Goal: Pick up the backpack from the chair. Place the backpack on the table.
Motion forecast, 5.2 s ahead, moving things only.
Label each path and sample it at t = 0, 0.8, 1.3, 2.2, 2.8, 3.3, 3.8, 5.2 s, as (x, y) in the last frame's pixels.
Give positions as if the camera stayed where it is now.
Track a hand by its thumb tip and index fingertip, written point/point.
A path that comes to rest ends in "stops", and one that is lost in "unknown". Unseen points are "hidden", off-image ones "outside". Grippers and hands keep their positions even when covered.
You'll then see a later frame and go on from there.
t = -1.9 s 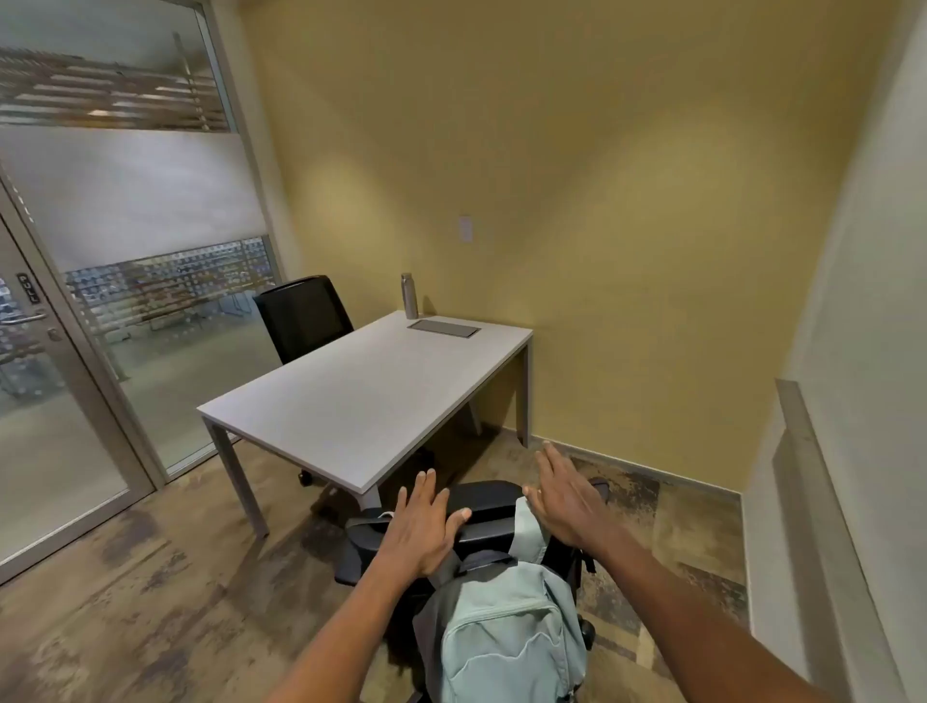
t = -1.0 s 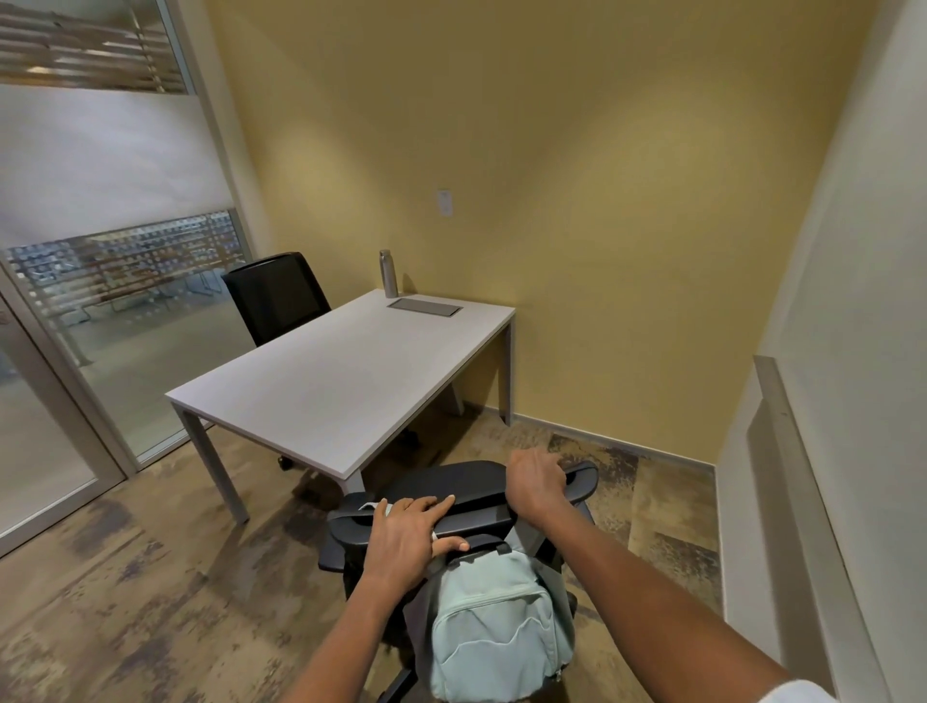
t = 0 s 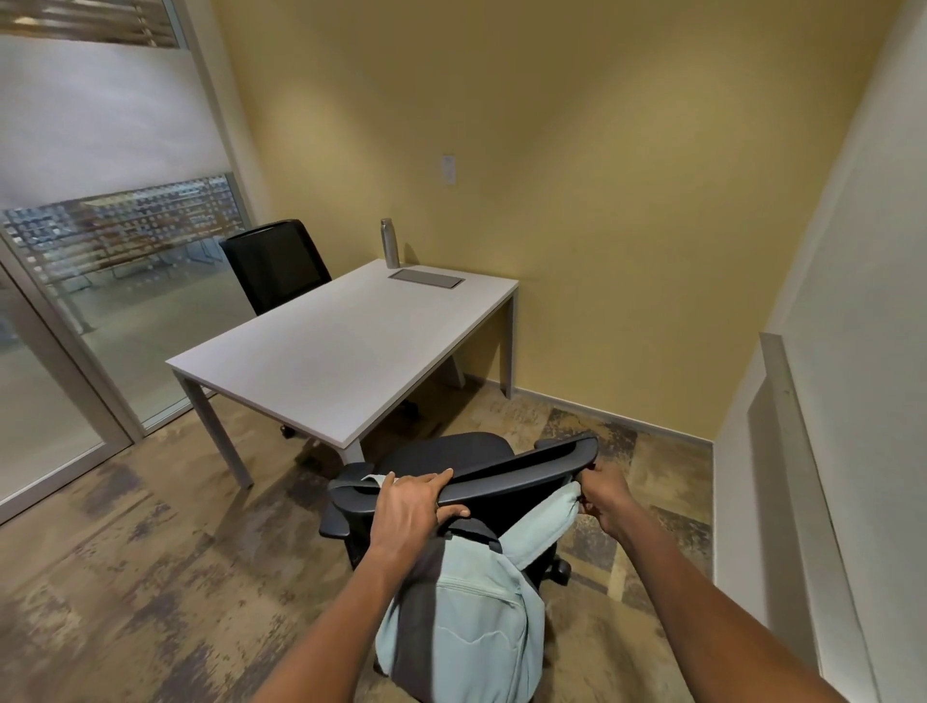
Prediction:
light teal backpack with black base: (466, 616) (450, 627) (451, 652) (449, 655) (564, 648) (689, 570) (758, 441) (653, 270)
left hand: (470, 509)/(449, 466) (461, 514)/(441, 468) (419, 513)/(388, 468) (444, 569)/(450, 511) (579, 511)/(535, 522) (691, 436)/(662, 457) (734, 328)/(713, 324) (596, 233)/(604, 233)
right hand: (585, 485)/(576, 482) (453, 552)/(479, 551) (448, 537)/(461, 531) (436, 490)/(473, 502) (580, 461)/(604, 463) (737, 473)/(759, 476) (791, 327)/(813, 347) (664, 218)/(672, 228)

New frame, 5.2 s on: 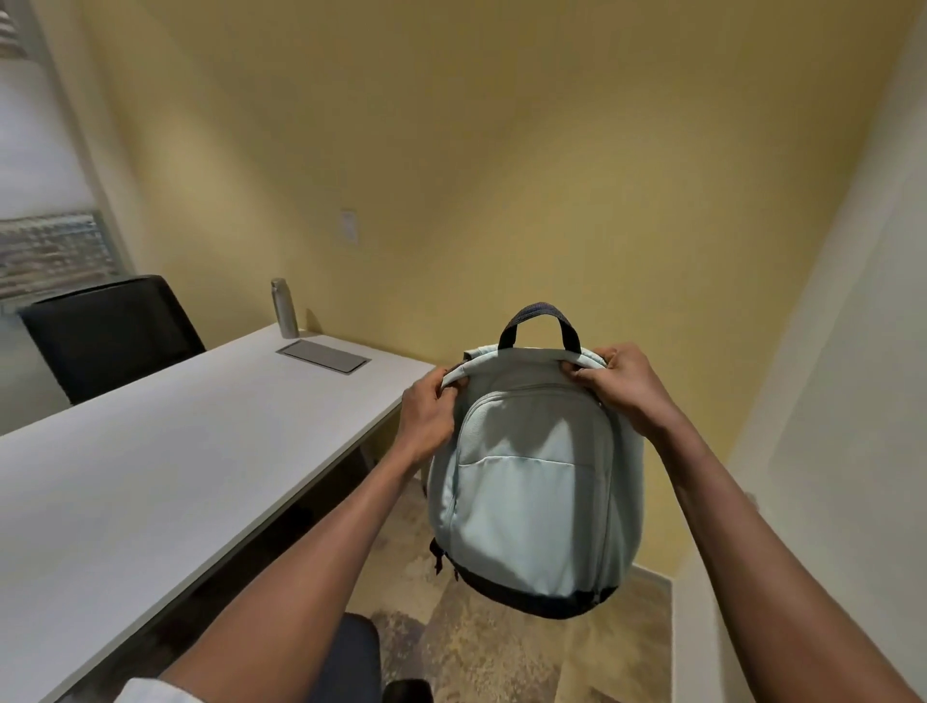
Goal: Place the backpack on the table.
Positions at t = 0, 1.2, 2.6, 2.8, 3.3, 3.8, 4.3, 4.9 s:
light teal backpack with black base: (533, 481) (494, 358) (393, 314) (387, 317) (387, 322) (390, 319) (396, 327) (392, 320)
left hand: (453, 382)/(467, 380) (453, 283)/(459, 281) (364, 249)/(366, 254) (362, 254)/(363, 261) (368, 262)/(370, 266) (371, 278)/(356, 280) (377, 293)/(368, 310) (379, 291)/(364, 296)
right hand: (565, 367)/(577, 385) (509, 277)/(512, 282) (402, 252)/(411, 263) (398, 260)/(406, 267) (400, 263)/(407, 267) (394, 274)/(403, 258) (403, 333)/(391, 317) (398, 309)/(402, 299)

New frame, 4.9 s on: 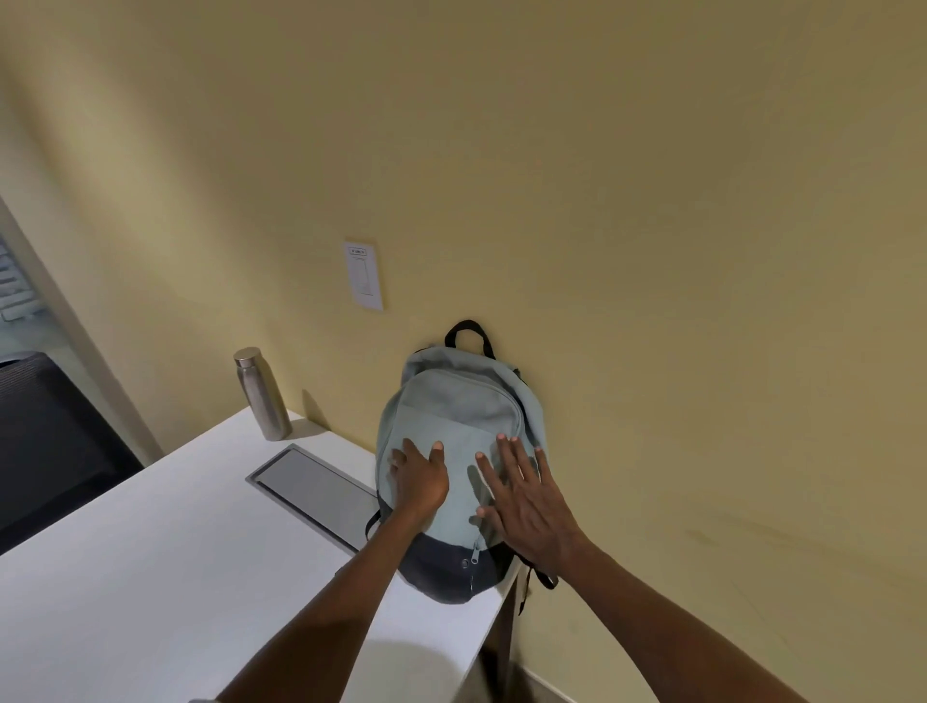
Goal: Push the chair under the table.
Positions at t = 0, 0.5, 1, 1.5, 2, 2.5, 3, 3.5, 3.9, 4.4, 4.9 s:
left hand: (433, 442)/(402, 441) (503, 493)/(466, 459) (602, 555)/(549, 508) (635, 644)/(572, 575) outside outside unknown
right hand: (481, 502)/(486, 459) (557, 501)/(564, 448) (676, 543)/(669, 473) (751, 604)/(740, 512) outside outside unknown

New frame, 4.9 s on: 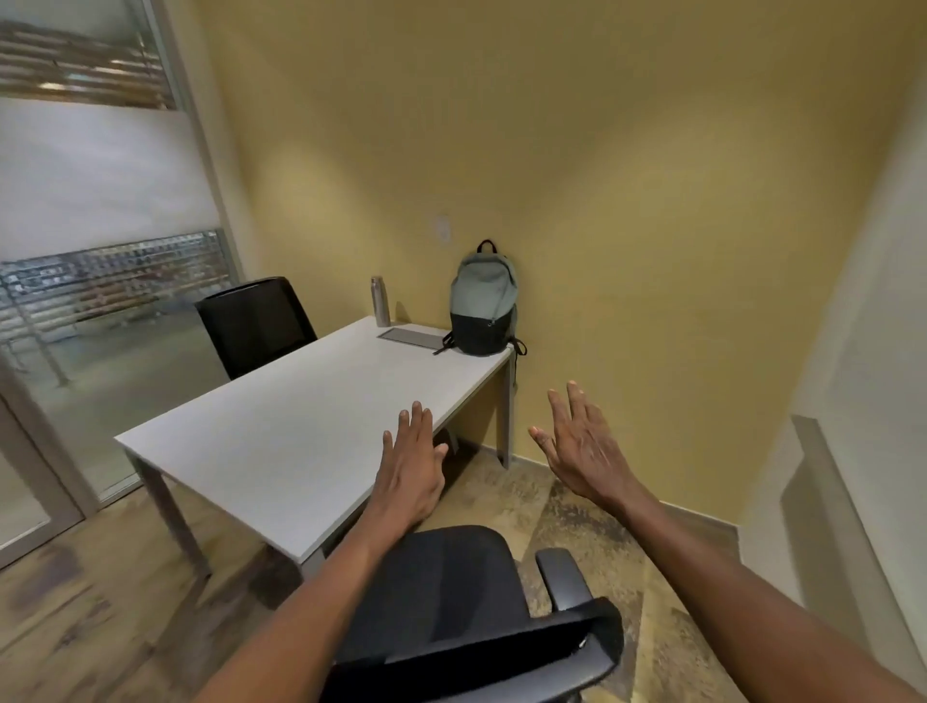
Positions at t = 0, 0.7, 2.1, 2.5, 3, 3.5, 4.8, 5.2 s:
black wheeled office chair: (456, 638) (456, 638) (456, 638) (456, 638) (456, 638) (456, 638) (557, 506) (553, 481)
left hand: (437, 442)/(424, 406) (406, 538)/(388, 489) outside outside outside/(446, 640) (491, 685)/(469, 595) (546, 475)/(504, 464) (554, 457)/(507, 454)
right hand: (536, 426)/(556, 391) (519, 543)/(548, 489) outside outside outside/(657, 670) (621, 679)/(680, 637) (624, 476)/(680, 468) (623, 448)/(667, 433)

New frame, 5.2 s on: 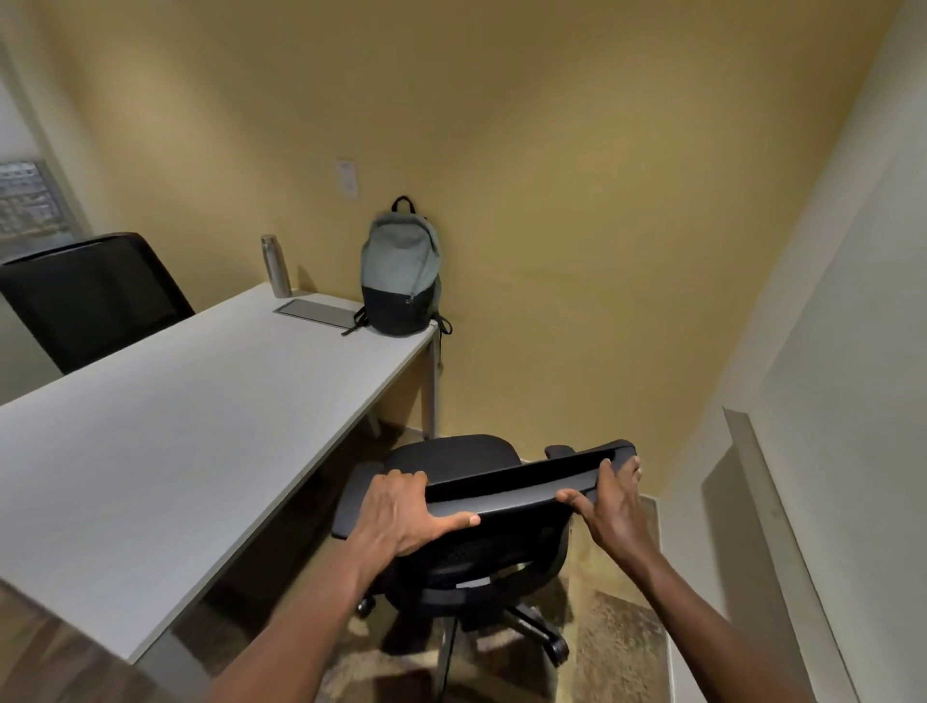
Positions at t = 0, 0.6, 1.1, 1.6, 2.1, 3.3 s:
black wheeled office chair: (475, 539) (502, 448) (492, 412) (434, 396) (349, 373) (223, 361)
left hand: (476, 516)/(416, 504) (463, 480)/(402, 486) (446, 443)/(390, 467) (427, 423)/(376, 430) (384, 406)/(342, 407) (345, 395)/(307, 392)
right hand: (561, 487)/(609, 460) (523, 439)/(550, 425) (496, 406)/(501, 421) (449, 389)/(465, 411) (408, 388)/(423, 388) (377, 373)/(385, 355)

